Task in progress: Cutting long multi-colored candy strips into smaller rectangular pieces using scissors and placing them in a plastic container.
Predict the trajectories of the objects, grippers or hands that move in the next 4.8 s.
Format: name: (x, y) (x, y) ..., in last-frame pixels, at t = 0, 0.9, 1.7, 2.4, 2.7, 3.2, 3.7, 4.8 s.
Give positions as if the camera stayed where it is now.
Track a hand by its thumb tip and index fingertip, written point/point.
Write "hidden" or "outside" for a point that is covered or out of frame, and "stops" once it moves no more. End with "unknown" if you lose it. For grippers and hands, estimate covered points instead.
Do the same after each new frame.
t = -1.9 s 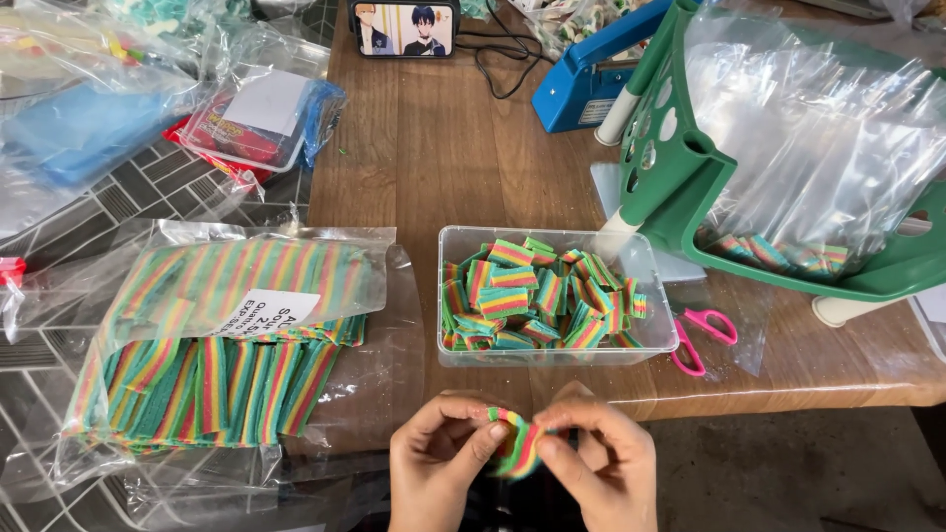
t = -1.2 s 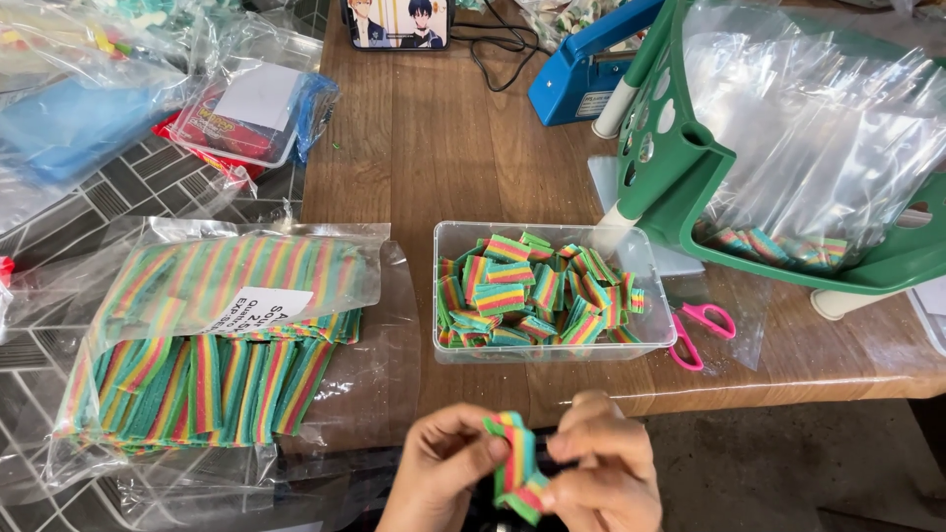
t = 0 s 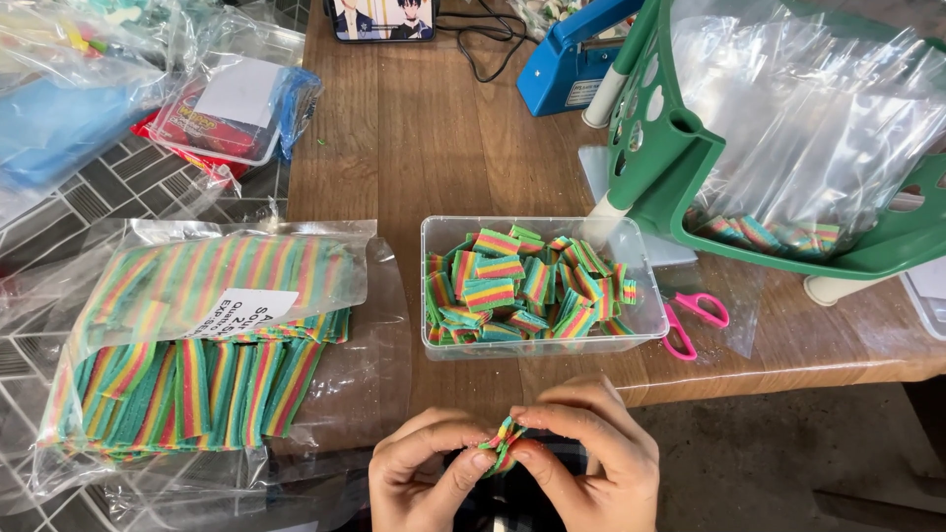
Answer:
bunch of rainbow candy strips: (503, 443) (512, 454) (486, 478) (485, 469) (483, 468) (478, 463) (493, 459) (502, 468)
left hand: (492, 453)/(493, 441) (493, 455)/(504, 445) (484, 484)/(472, 448) (320, 380)/(289, 350) (333, 385)/(322, 370) (467, 439)/(471, 422) (472, 451)/(480, 446) (492, 485)/(492, 465)
right hand: (513, 439)/(520, 413) (506, 457)/(533, 456) (488, 475)/(492, 465) (486, 477)/(499, 467) (486, 475)/(497, 465) (483, 467)/(491, 451) (495, 461)/(502, 440) (502, 467)/(522, 453)

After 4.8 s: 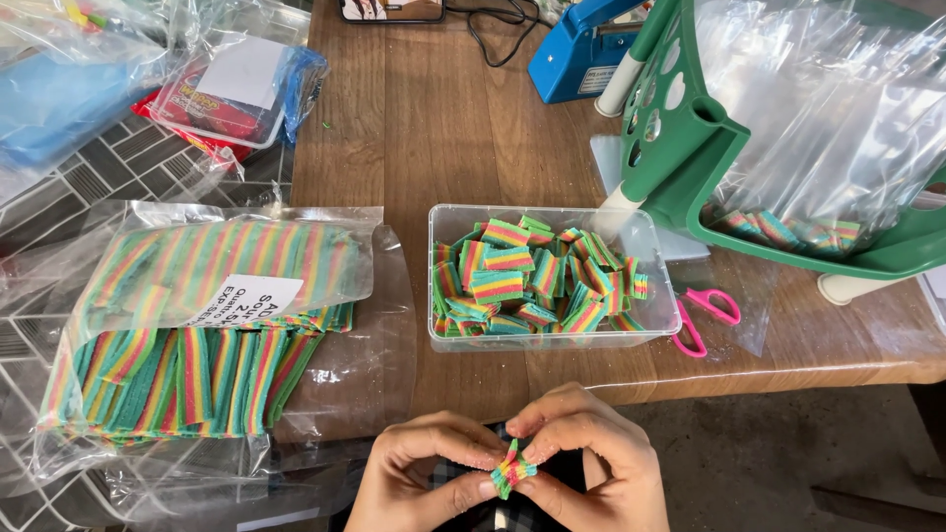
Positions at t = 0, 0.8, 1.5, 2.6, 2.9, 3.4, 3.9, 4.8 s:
pink-handled scissors: (690, 310) (690, 310) (690, 310) (690, 310) (711, 322) (664, 428) (633, 416) (629, 402)
bunch of rainbow candy strips: (510, 470) (544, 447) (550, 408) (485, 340) (484, 317) (540, 361) (567, 380) (564, 374)
left hand: (499, 486)/(499, 466) (552, 492)/(521, 457) (572, 409)/(551, 329) (489, 375)/(502, 321) (487, 350)/(501, 284) (527, 404)/(568, 331) (547, 418)/(614, 355) (549, 413)/(614, 347)
right hand: (511, 470)/(531, 456) (567, 439)/(557, 422) (565, 408)/(568, 380) (719, 333)/(723, 295) (710, 347)/(731, 313) (662, 516)/(655, 415) (615, 496)/(630, 405) (609, 480)/(660, 410)

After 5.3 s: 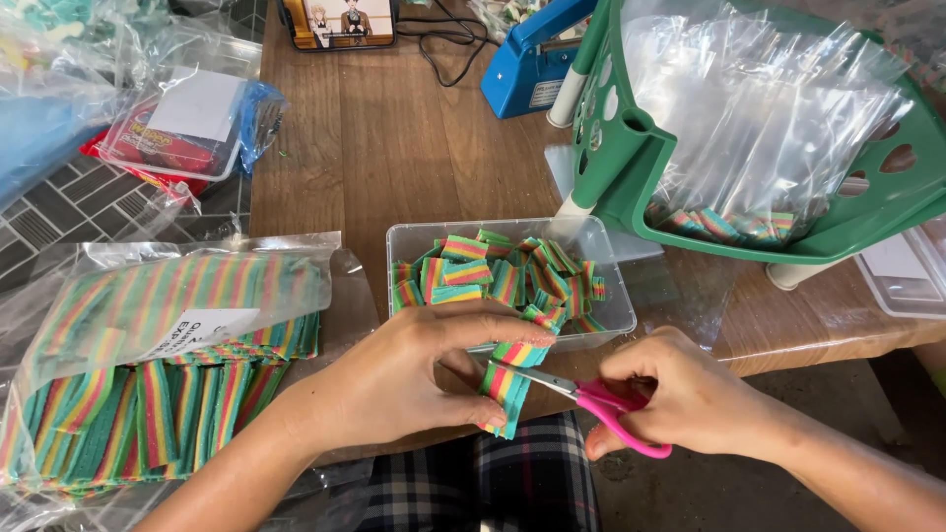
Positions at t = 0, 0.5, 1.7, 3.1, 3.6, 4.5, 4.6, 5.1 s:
pink-handled scissors: (582, 396) (661, 331) (677, 316) stops
bunch of rainbow candy strips: hidden hidden hidden (251, 397) (381, 396) (512, 370) (506, 385) (508, 405)
left hand: (499, 420)/(551, 346) (479, 340)/(542, 279) (441, 343)/(418, 304) (224, 418)/(218, 401) (350, 404)/(361, 389) (499, 379)/(500, 355) (499, 387)/(504, 366) (492, 409)/(489, 411)
right hand: (572, 444)/(662, 401) (647, 388)/(642, 324) (550, 305)/(544, 260) (571, 407)/(562, 387) (411, 430)/(406, 387) (523, 358)/(535, 320) (521, 374)/(529, 326) (514, 390)/(520, 383)

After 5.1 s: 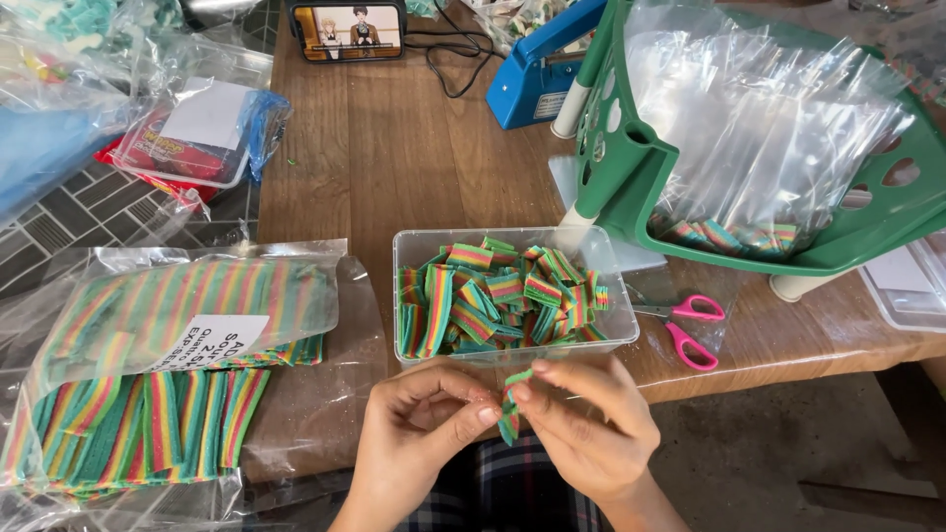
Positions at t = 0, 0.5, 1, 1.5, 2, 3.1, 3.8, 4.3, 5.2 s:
bunch of rainbow candy strips: (511, 405) (497, 398) (515, 513) (495, 446) (505, 441) (519, 454) (515, 409) (528, 440) (508, 475)
left hand: (496, 409)/(492, 411) (481, 392)/(481, 399) (325, 325)/(327, 326) (495, 433)/(489, 424) (499, 438)/(504, 432) (457, 300)/(426, 299) (493, 379)/(497, 382) (516, 438)/(515, 426) (499, 492)/(497, 472)
right hand: (518, 390)/(523, 383) (504, 409)/(501, 410) (559, 505)/(557, 503) (515, 429)/(520, 431) (516, 427)/(524, 428) (545, 448)/(549, 444) (536, 414)/(540, 397) (542, 434)/(550, 415) (515, 479)/(513, 472)

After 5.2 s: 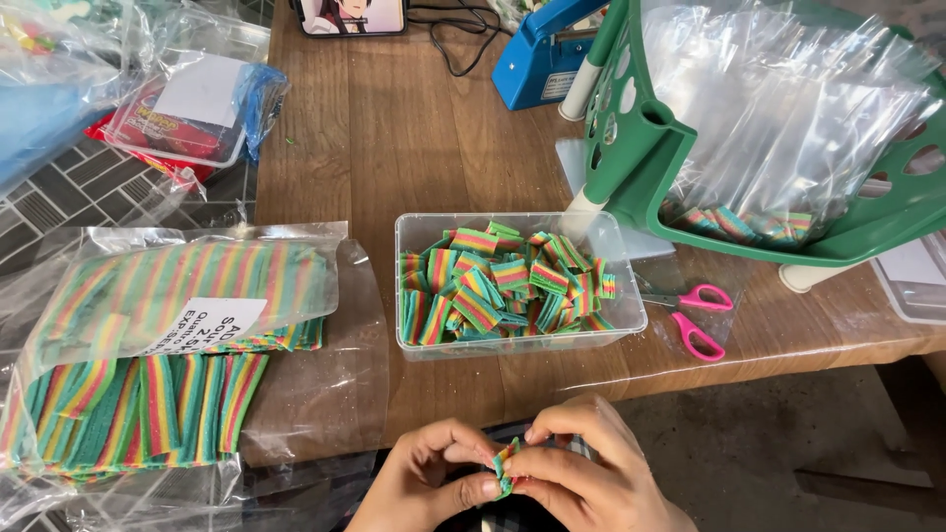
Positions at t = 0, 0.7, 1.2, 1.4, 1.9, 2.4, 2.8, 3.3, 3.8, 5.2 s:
bunch of rainbow candy strips: (508, 465) (516, 374) (515, 354) (581, 414) (542, 343) (540, 353) (527, 381) (514, 372) (559, 351) (516, 373)
left hand: (499, 483)/(497, 462) (497, 350)/(502, 361) (457, 303)/(457, 299) (399, 271)/(397, 264) (523, 332)/(526, 334) (528, 348)/(533, 345) (537, 388)/(530, 369) (191, 452)/(190, 418) (136, 400)/(123, 396) (493, 362)/(503, 355)
right hand: (516, 471)/(514, 463) (533, 392)/(529, 392) (555, 378)/(566, 376) (644, 422)/(645, 423) (550, 347)/(563, 343) (547, 362)/(560, 349) (538, 381)/(527, 353) (539, 354)/(545, 347) (597, 330)/(596, 321) (522, 374)/(524, 331)

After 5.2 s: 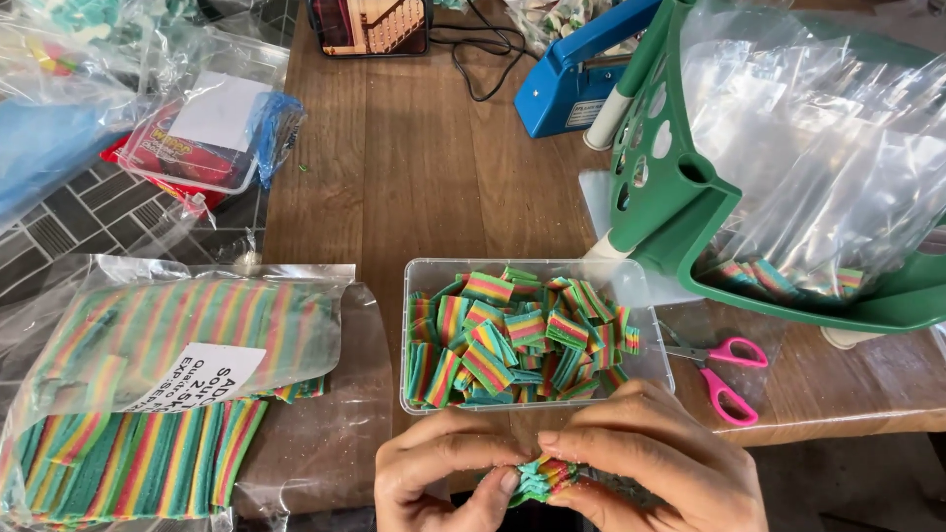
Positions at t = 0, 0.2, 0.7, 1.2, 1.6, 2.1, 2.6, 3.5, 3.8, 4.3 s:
pink-handled scissors: (715, 366) (715, 366) (715, 366) (715, 366) (715, 366) (715, 366) (715, 366) (816, 445) (652, 447) (634, 447)
bunch of rainbow candy strips: (541, 479) (542, 479) (566, 441) (573, 458) (573, 461) (587, 429) (576, 392) (536, 377) (578, 406) (583, 408)
left hand: (515, 464)/(526, 451) (520, 464)/(531, 452) (558, 489)/(557, 465) (623, 523)/(586, 424) (628, 512)/(571, 458) (568, 481)/(575, 464) (572, 447)/(601, 401) (531, 419)/(570, 349) (562, 459)/(626, 392) (564, 465)/(637, 402)
right hand: (548, 482)/(552, 430) (555, 485)/(547, 438) (587, 442)/(589, 418) (594, 464)/(592, 438) (595, 465)/(592, 449) (597, 435)/(606, 417) (676, 400)/(667, 343) (770, 509)/(807, 423) outside/(639, 430) outside/(580, 375)

